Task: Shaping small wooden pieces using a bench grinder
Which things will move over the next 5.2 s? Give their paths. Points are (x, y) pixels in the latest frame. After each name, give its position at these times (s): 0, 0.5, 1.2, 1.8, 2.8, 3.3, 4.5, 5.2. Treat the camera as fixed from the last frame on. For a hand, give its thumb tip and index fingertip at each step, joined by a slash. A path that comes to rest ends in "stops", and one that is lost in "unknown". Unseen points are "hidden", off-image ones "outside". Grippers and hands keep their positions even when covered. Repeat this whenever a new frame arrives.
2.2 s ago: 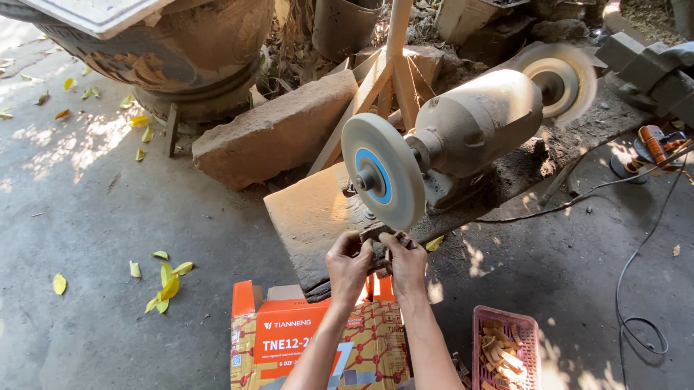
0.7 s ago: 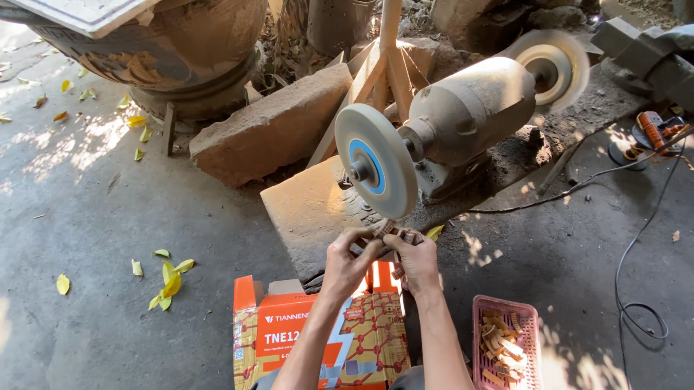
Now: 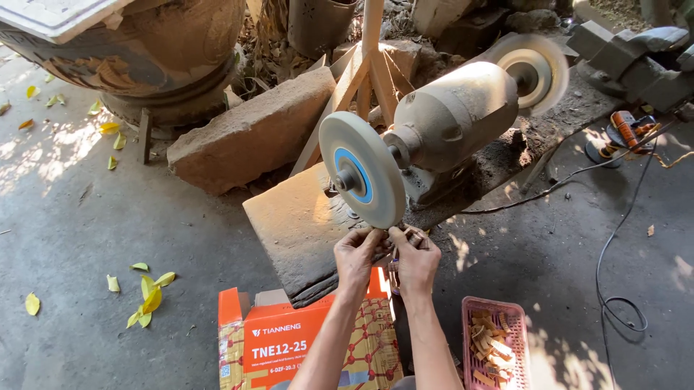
bunch of small dark wooden pieces: (395, 233) (365, 231) (376, 234) (380, 249) (434, 356) hidden hidden hidden
handful of small ridged wooden pieces: hidden hidden hidden hidden (414, 360) (410, 367) (460, 380) outside
left hand: (381, 232)/(379, 232) (358, 239)/(350, 230) (372, 238)/(368, 236) (376, 259)/(368, 252) (299, 345)/(296, 331) (290, 357)/(287, 345) (440, 349)/(440, 326) (420, 361)/(447, 353)
right hand: (387, 229)/(395, 233) (357, 229)/(368, 230) (367, 242)/(376, 231) (371, 241)/(377, 249) (445, 369)/(448, 349) (421, 379)/(423, 359) (460, 382)/(468, 372) outside/(463, 387)

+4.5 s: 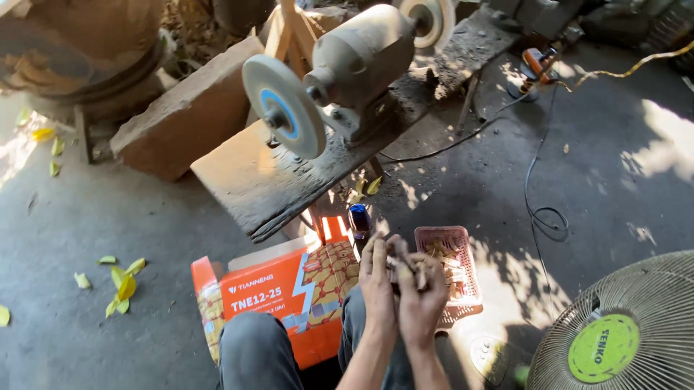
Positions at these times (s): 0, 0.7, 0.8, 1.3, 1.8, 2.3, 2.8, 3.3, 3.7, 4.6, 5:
handful of small ridged wooden pieces: (399, 262) (392, 282) (398, 285) (406, 273) (403, 274) (366, 274) (335, 282) (286, 292) (324, 273) (308, 174) (315, 176)
small curved wooden piece: hidden hidden hidden hidden (420, 265) (396, 259) (433, 268) (410, 324) hidden hidden hidden
left hand: (383, 246)/(385, 234) (370, 260)/(392, 252) (385, 256)/(391, 254) (410, 262)/(418, 259) (381, 254)/(390, 246) (339, 252)/(370, 247) (323, 251)/(338, 270) (284, 269)/(295, 264) (327, 247)/(339, 253) (312, 177)/(310, 177) (328, 172)/(326, 174)
right hand: (402, 267)/(407, 259) (400, 276)/(402, 267) (408, 275)/(406, 269) (418, 250)/(421, 234) (418, 271)/(419, 258) (394, 273)/(390, 257) (435, 254)/(430, 249) (415, 313)/(426, 319) (369, 256)/(367, 241) (321, 170)/(327, 166) (334, 163)/(341, 159)

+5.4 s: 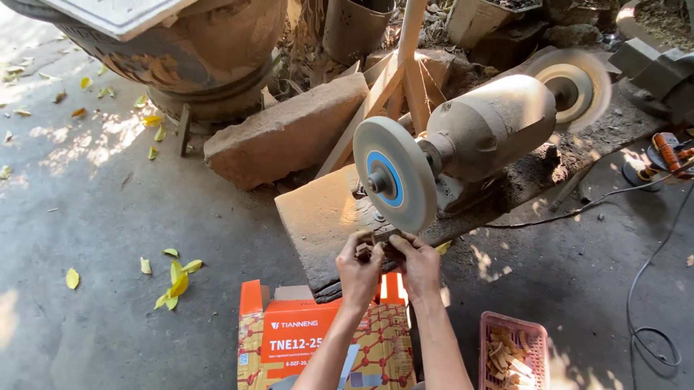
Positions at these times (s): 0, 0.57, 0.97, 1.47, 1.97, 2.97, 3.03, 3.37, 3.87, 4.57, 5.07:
handful of small ridged wooden pieces: (378, 241) (393, 243) (397, 240) (391, 242) (392, 247) (394, 240) (395, 240) (392, 243) (394, 250) (400, 246) (400, 238)
left hand: (380, 242)/(378, 236) (401, 242)/(393, 245) (405, 240)/(396, 242) (405, 241)/(395, 243) (398, 251)/(394, 247) (400, 241)/(393, 241) (402, 239)/(397, 241) (395, 245)/(389, 247) (399, 256)/(393, 255) (401, 256)/(395, 256) (397, 237)/(395, 241)
right hand: (395, 238)/(399, 235) (409, 245)/(406, 234) (411, 242)/(409, 230) (405, 241)/(404, 230) (399, 252)/(399, 238) (404, 238)/(402, 229) (407, 235)/(405, 225) (397, 248)/(394, 236) (399, 243)/(401, 241) (411, 245)/(415, 241) (415, 232)/(419, 235)

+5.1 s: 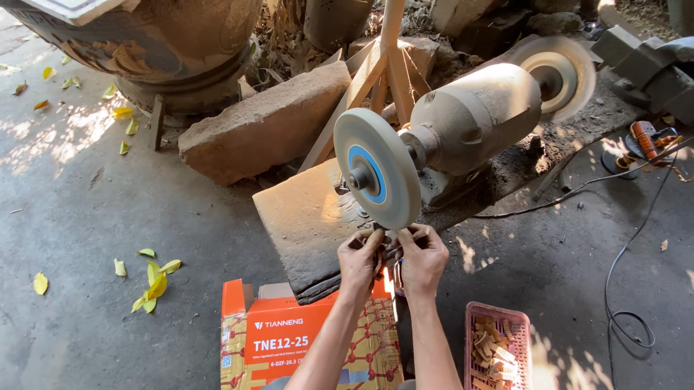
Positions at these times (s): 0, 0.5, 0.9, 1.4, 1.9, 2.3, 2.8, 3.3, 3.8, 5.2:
left hand: (381, 232)/(379, 235) (372, 235)/(369, 239) (379, 239)/(372, 238) (379, 240)/(371, 242) (379, 246)/(368, 245) (374, 240)/(370, 236) (382, 232)/(378, 235) (376, 238)/(372, 236) (382, 240)/(373, 240) (391, 239)/(387, 238)
right hand: (399, 227)/(403, 229) (387, 227)/(389, 236) (391, 232)/(392, 230) (385, 239)/(383, 231) (373, 240)/(378, 233) (375, 247)/(384, 234) (392, 224)/(396, 232) (386, 229)/(385, 233) (381, 237)/(379, 231) (402, 231)/(408, 233)

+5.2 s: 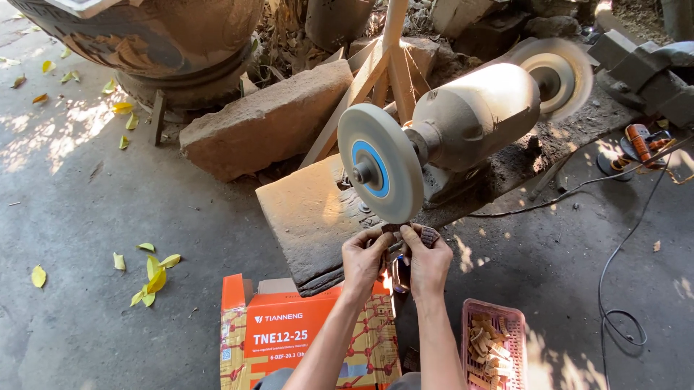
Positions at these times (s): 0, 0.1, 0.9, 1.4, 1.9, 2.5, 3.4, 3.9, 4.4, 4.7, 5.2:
handful of small ridged wooden pieces: (393, 230) (393, 229) (384, 232) (385, 234) (381, 233) (379, 234) (381, 229) (381, 233) (381, 232) (383, 235) (367, 256)
left hand: (391, 235)/(387, 235) (390, 232)/(387, 232) (379, 242)/(371, 239) (381, 238)/(374, 241) (379, 236)/(374, 238) (363, 237)/(361, 237) (372, 237)/(366, 232) (377, 239)/(371, 242) (374, 237)/(368, 240) (377, 232)/(373, 236) (357, 231)/(363, 248)
right hand: (402, 227)/(408, 230) (403, 228)/(409, 229) (387, 231)/(388, 229) (388, 234)/(385, 230) (379, 230)/(376, 239) (375, 239)/(381, 231) (384, 230)/(386, 232) (381, 233)/(380, 238) (377, 234)/(377, 231) (385, 228)/(384, 235) (360, 268)/(368, 265)

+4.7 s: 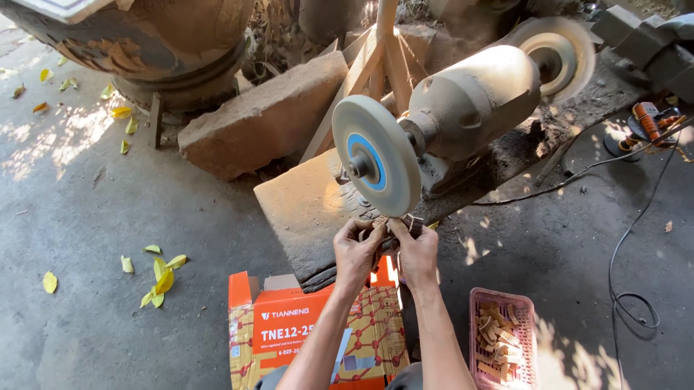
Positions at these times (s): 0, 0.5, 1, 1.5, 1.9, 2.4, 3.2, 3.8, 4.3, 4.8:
handful of small ridged wooden pieces: (385, 225) (370, 247) (391, 219) (377, 218) (390, 221) (386, 223) (382, 224) (374, 225) (390, 222) (388, 222)
left hand: (379, 222)/(375, 227) (358, 223)/(366, 239) (384, 225)/(382, 226) (371, 223)/(370, 226) (381, 226)/(377, 226) (377, 227)/(370, 231) (380, 226)/(373, 228) (371, 227)/(369, 224) (382, 219)/(378, 225) (385, 225)/(377, 223)
right hand: (387, 219)/(385, 226) (363, 259)/(371, 256) (399, 219)/(406, 218) (382, 217)/(385, 222) (387, 221)/(392, 212) (377, 229)/(379, 220) (377, 222)/(383, 222) (376, 235)/(380, 224) (393, 217)/(396, 213) (389, 220)/(393, 212)

